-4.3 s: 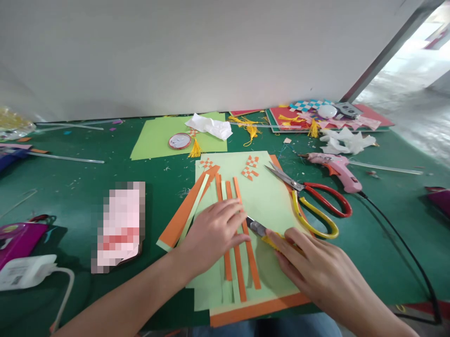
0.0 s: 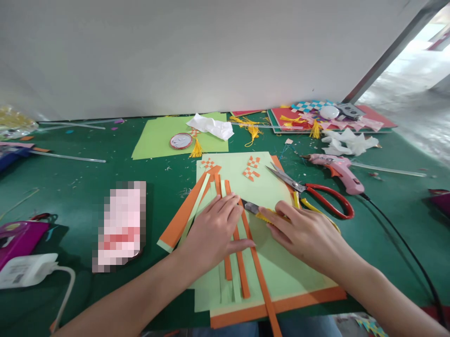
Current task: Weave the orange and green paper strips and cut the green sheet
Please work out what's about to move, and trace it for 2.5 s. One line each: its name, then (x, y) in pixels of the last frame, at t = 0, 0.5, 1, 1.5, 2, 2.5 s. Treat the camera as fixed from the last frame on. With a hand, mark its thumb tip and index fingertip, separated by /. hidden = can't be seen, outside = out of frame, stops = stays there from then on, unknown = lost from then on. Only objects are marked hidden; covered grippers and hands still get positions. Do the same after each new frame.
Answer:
yellow utility knife: (268, 217) (267, 207) (280, 214) stops
long orange paper strip: (257, 261) (257, 261) (254, 261) (240, 252) stops
pale green paper strip: (194, 210) (194, 210) (185, 229) (192, 229) (233, 244) (245, 228)
left hand: (259, 246)/(242, 208) (259, 246)/(242, 209) (205, 186)/(198, 193) (204, 190)/(200, 197) (231, 197)/(226, 207) (243, 225)/(239, 229)
right hand: (272, 221)/(262, 210) (272, 213)/(264, 202) (262, 269)/(251, 251) (243, 253)/(234, 230) (251, 240)/(246, 246) (252, 225)/(268, 247)

